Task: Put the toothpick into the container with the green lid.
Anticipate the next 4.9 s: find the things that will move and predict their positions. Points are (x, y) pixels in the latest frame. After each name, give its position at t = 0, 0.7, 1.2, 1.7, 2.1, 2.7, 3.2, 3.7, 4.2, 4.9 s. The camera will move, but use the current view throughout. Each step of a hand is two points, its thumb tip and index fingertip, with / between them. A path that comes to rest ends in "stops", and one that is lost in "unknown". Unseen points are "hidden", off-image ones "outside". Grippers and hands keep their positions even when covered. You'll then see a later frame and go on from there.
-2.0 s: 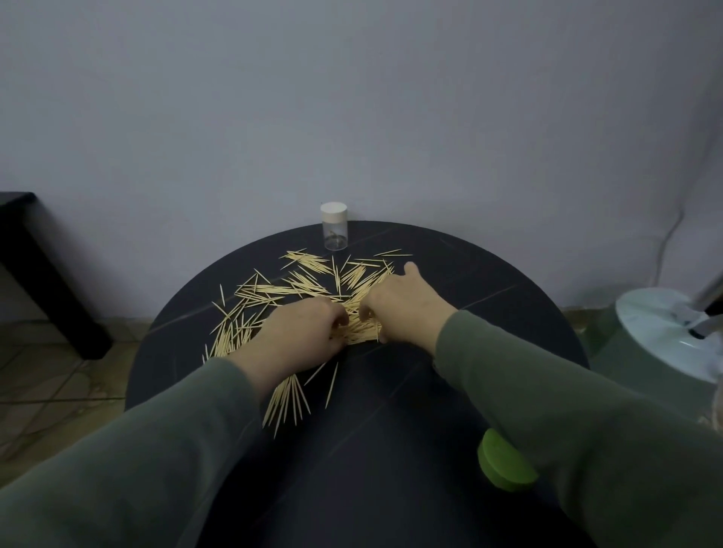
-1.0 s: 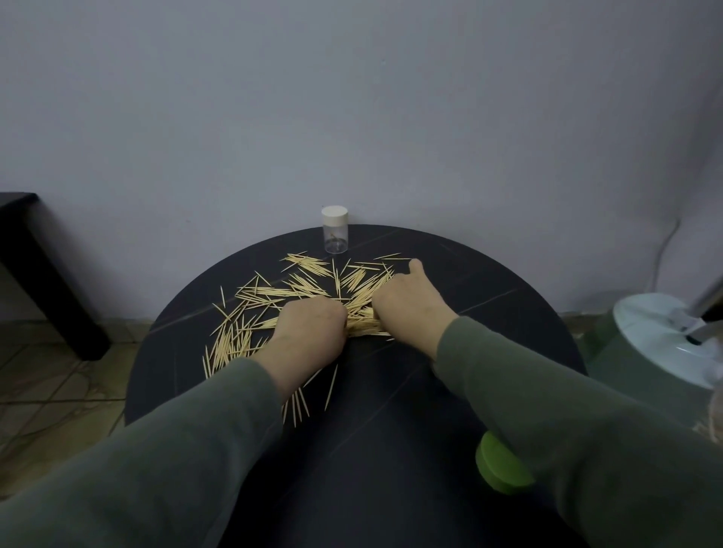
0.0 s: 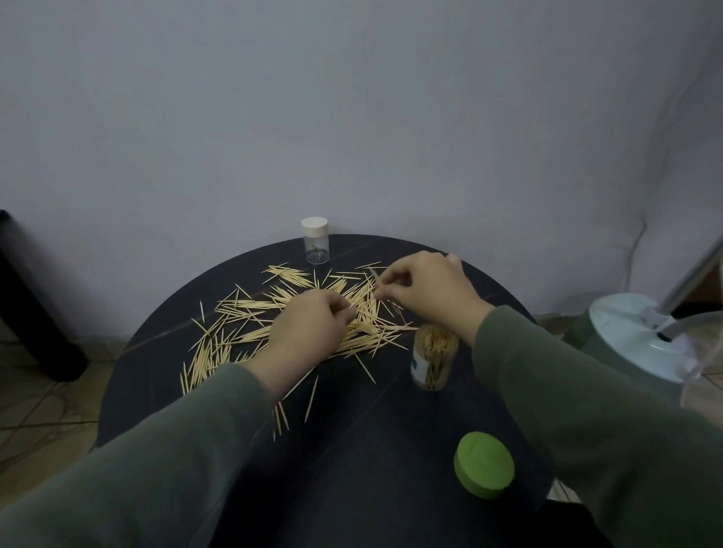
small bunch of wooden toothpicks: (355, 315) (411, 290) (426, 321) (427, 331) (427, 331) hidden hidden hidden hidden hidden
small bunch of wooden toothpicks: (378, 288) (437, 283) (444, 304) (440, 329) (439, 335) hidden hidden hidden hidden hidden
left hand: (355, 303)/(353, 307) (414, 291)/(424, 287) (433, 322)/(438, 314) (435, 353)/(437, 304) (447, 357)/(439, 317) (442, 359)/(435, 309) (436, 354)/(431, 320) (437, 358)/(430, 315) stops
right hand: (368, 283)/(373, 280) (425, 282)/(424, 274) (433, 304)/(431, 298) (436, 333)/(426, 316) (437, 352)/(416, 290) (446, 347)/(423, 300) (428, 367)/(405, 305) (432, 340)/(425, 323) (435, 346)/(420, 305) (425, 342)/(419, 317)

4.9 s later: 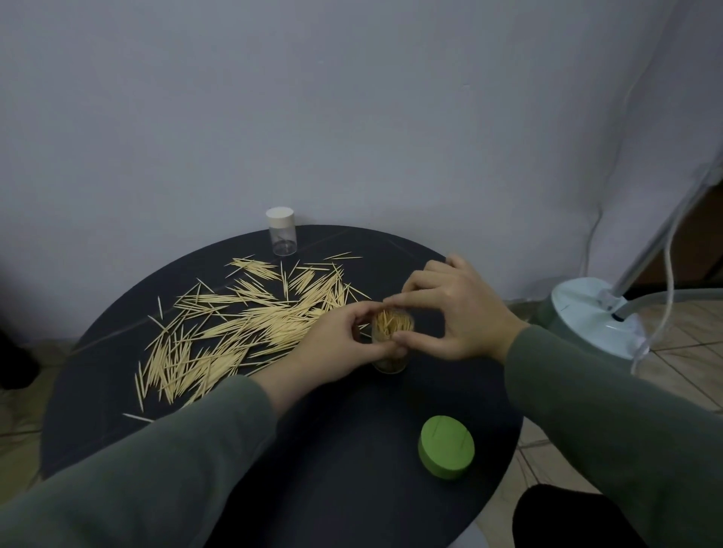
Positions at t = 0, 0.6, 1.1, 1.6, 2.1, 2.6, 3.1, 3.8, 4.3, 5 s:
bunch of wooden toothpicks: hidden hidden hidden hidden hidden (273, 268) (260, 265) hidden hidden (224, 295)
bunch of wooden toothpicks: hidden hidden hidden hidden (335, 268) (291, 267) (295, 274) (300, 284) hidden hidden
left hand: (404, 348)/(398, 304) (354, 354)/(371, 312) (337, 342)/(338, 338) (319, 265)/(313, 254) (328, 265)/(325, 268) (271, 260)/(274, 251) (257, 258)/(259, 252) (254, 274)/(251, 271) (179, 297)/(159, 311) (213, 288)/(223, 283)
right hand: (389, 330)/(384, 305) (384, 276)/(376, 268) (344, 334)/(338, 314) (340, 258)/(336, 244) (335, 265)/(330, 260) (287, 263)/(286, 259) (289, 270)/(264, 262) (302, 279)/(300, 280) (221, 280)/(244, 271) (243, 288)/(245, 290)

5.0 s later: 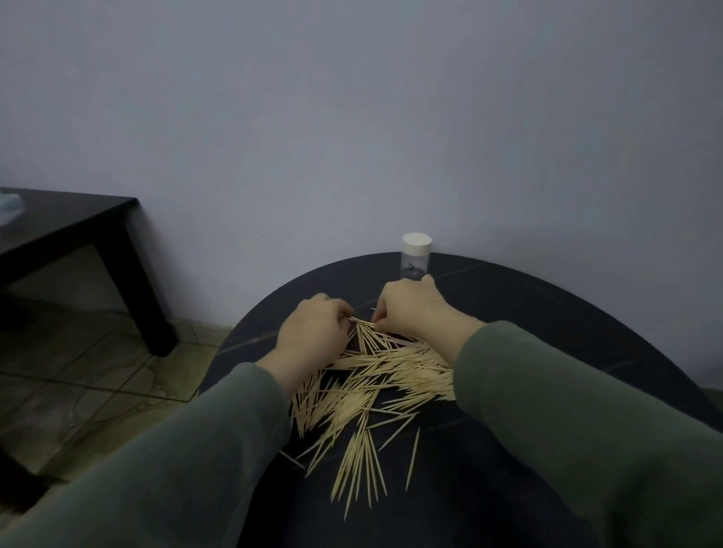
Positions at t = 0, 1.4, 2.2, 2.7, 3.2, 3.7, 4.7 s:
bunch of wooden toothpicks: (354, 320) (415, 323) (424, 330) (431, 336) (466, 348) (533, 315) (538, 367)
bunch of wooden toothpicks: hidden (437, 331) (463, 333) (500, 327) (526, 337) (560, 336) (551, 380)
left hand: (346, 312)/(353, 307) (424, 329)/(420, 317) (428, 329)/(427, 326) (436, 335)/(428, 351) (471, 348)/(461, 350) (544, 331)/(539, 324) (548, 379)/(550, 372)
right hand: (372, 316)/(373, 317) (440, 337)/(430, 325) (465, 337)/(465, 324) (504, 320)/(499, 324) (539, 336)/(528, 330) (562, 345)/(542, 333) (555, 375)/(541, 363)

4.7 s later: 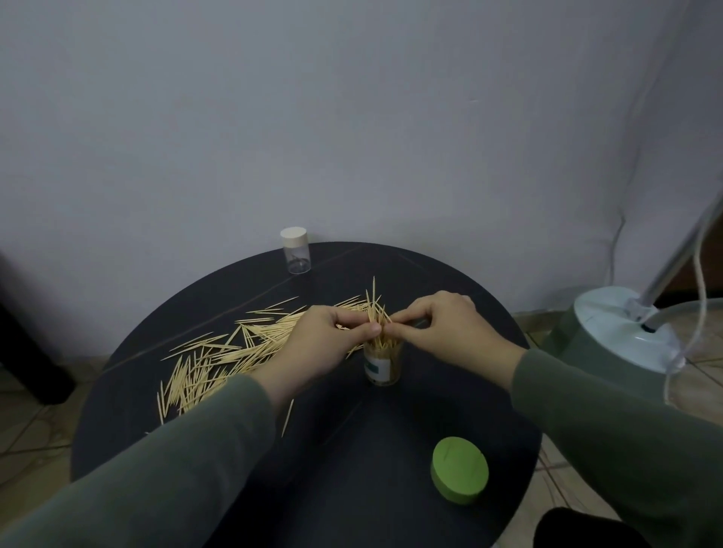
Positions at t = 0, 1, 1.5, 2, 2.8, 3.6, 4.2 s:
bunch of wooden toothpicks: (373, 316) (378, 335) hidden hidden hidden hidden hidden
left hand: (379, 324)/(384, 318) (371, 328)/(382, 286) (382, 349)/(391, 312) (382, 359)/(387, 315) (389, 382)/(399, 330) (364, 361)/(348, 344) (333, 344)/(331, 345)
right hand: (382, 319)/(379, 314) (382, 348)/(382, 301) (377, 351)/(378, 316) (378, 353)/(379, 315) (379, 354)/(381, 319) (402, 335)/(401, 331) (377, 326)/(362, 313)

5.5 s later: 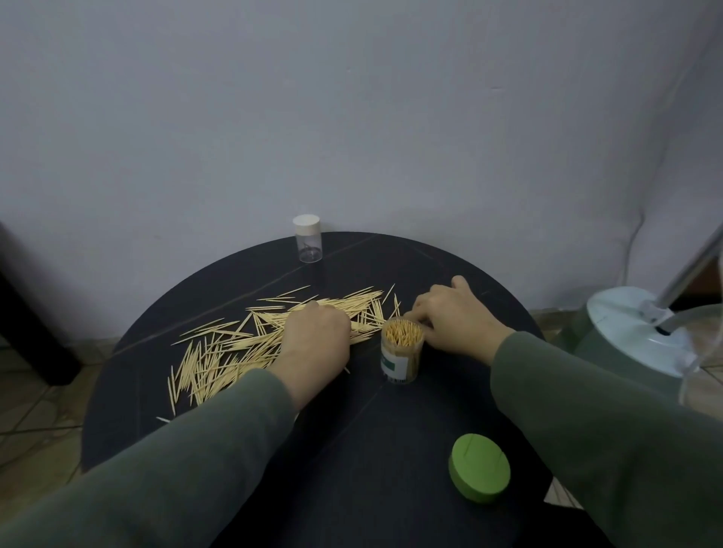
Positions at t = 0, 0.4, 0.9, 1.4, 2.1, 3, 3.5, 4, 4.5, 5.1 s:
few wooden toothpicks: hidden hidden (372, 285) (386, 270) (398, 308) hidden hidden hidden hidden hidden
few wooden toothpicks: hidden hidden (413, 275) (416, 273) (411, 309) hidden hidden hidden hidden hidden
left hand: (341, 326)/(338, 331) (353, 325)/(346, 330) (368, 290)/(368, 282) (386, 275)/(395, 267) (402, 311)/(406, 300) (411, 351)/(420, 302) (413, 362)/(418, 319) (414, 358)/(419, 330) (356, 344)/(366, 333) (348, 337)/(346, 320)
right hand: (401, 321)/(394, 316) (407, 321)/(401, 314) (417, 289)/(415, 290) (413, 285)/(403, 280) (406, 314)/(406, 316) (396, 346)/(396, 311) (396, 348)/(394, 317) (394, 356)/(402, 327) (412, 343)/(407, 311) (398, 320)/(394, 317)

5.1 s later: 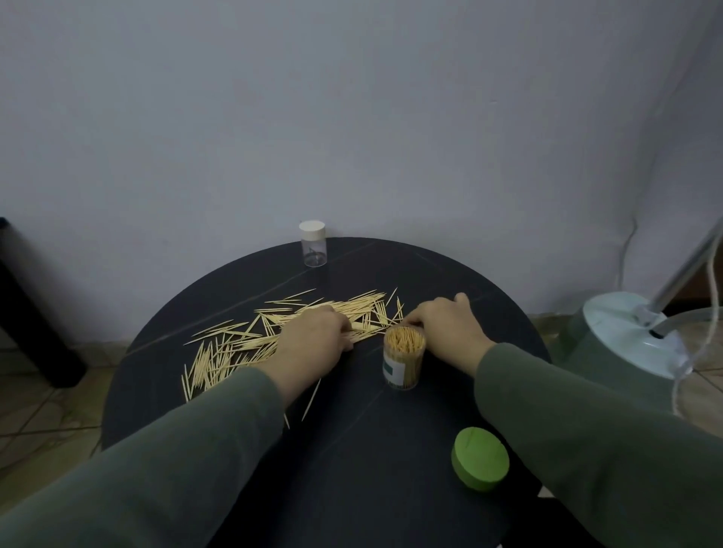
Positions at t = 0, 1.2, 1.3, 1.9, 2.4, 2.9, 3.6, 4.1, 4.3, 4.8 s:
few wooden toothpicks: hidden (360, 332) (363, 329) (394, 311) (400, 321) (403, 331) hidden hidden hidden hidden
few wooden toothpicks: hidden (408, 312) (410, 304) (414, 310) (415, 329) (417, 335) hidden hidden hidden hidden
left hand: (353, 337)/(351, 321) (359, 320)/(359, 320) (364, 318)/(361, 318) (403, 304)/(403, 296) (408, 314)/(405, 295) (410, 319)/(406, 304) (408, 360)/(415, 330) (406, 376)/(416, 336) (391, 343)/(400, 308) (257, 351)/(269, 347)
right hand: (401, 321)/(397, 318) (412, 306)/(407, 304) (413, 303)/(408, 301) (408, 310)/(401, 310) (408, 337)/(401, 310) (401, 363)/(389, 326) (400, 357)/(392, 331) (401, 364)/(391, 327) (399, 366)/(392, 298) (289, 418)/(265, 392)

